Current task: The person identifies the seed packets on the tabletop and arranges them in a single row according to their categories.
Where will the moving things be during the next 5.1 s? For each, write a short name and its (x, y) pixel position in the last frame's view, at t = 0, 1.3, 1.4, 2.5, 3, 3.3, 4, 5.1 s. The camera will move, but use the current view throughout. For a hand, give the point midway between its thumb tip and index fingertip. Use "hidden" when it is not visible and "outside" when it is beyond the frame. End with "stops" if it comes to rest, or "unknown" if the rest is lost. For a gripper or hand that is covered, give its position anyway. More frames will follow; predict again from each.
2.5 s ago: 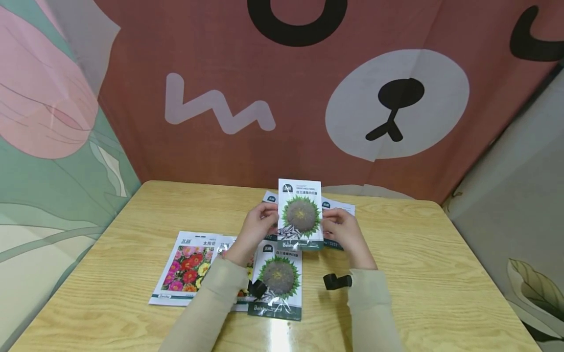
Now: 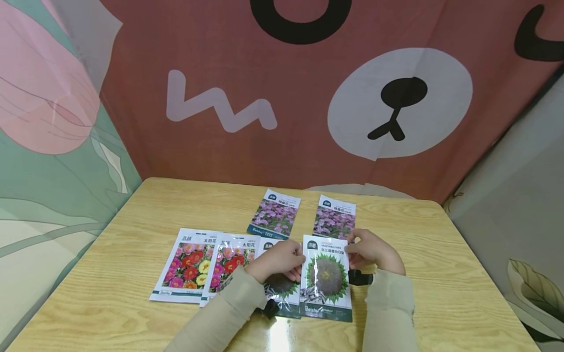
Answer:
purple flower seed packet: (275, 214) (275, 214) (275, 214) (275, 214) (275, 214) (275, 214) (276, 212) (286, 205)
left hand: (307, 264) (304, 268) (304, 268) (300, 246) (277, 214) (262, 207) (259, 212) (268, 209)
right hand: (347, 248) (346, 253) (346, 253) (337, 234) (329, 220) (320, 217) (304, 222) (303, 222)

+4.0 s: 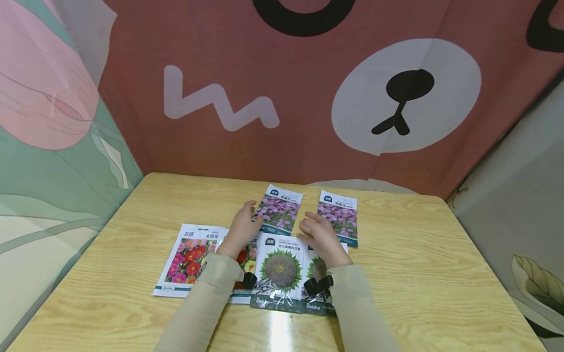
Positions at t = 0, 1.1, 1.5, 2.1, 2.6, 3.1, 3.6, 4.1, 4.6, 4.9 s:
purple flower seed packet: (279, 209) (288, 202) (292, 201) (310, 208) (321, 218) (338, 227) (354, 243) (364, 261) (368, 276) (369, 281)
left hand: (261, 208) (271, 205) (277, 204) (285, 210) (296, 221) (313, 233) (329, 250) (341, 271) (349, 288) (351, 295)
right hand: (306, 218) (306, 218) (313, 213) (334, 210) (349, 207) (370, 203) (386, 219) (393, 237) (393, 254) (394, 258)

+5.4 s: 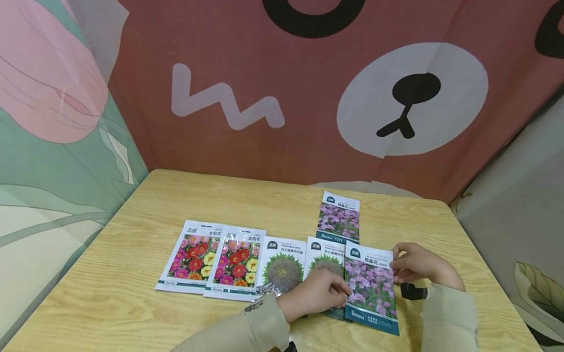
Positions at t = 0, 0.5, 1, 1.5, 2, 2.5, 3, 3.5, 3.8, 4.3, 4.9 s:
purple flower seed packet: (338, 218) (338, 218) (338, 218) (338, 218) (338, 218) (338, 218) (338, 218) (338, 220) (336, 217) (335, 205) (342, 196)
left hand: (352, 298) (353, 300) (354, 301) (354, 297) (330, 244) (310, 219) (315, 221) (324, 222) (321, 220) (317, 214) (321, 208)
right hand: (394, 264) (396, 266) (395, 262) (394, 262) (394, 241) (382, 220) (375, 219) (363, 213) (359, 216) (358, 209) (365, 201)

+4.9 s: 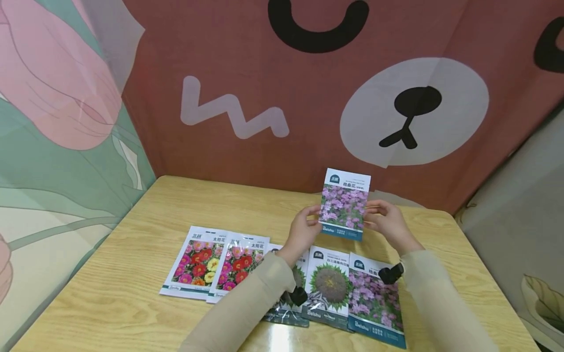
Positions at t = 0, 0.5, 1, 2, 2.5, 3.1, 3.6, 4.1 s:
purple flower seed packet: (344, 204) (351, 217) (366, 235) (391, 274) (398, 288) (405, 299) (409, 306) hidden
left hand: (323, 215) (330, 228) (342, 241) (371, 278) (381, 293) (388, 306) (394, 317) unknown
right hand: (367, 209) (378, 212) (394, 218) (413, 247) (420, 262) (423, 273) (428, 281) unknown

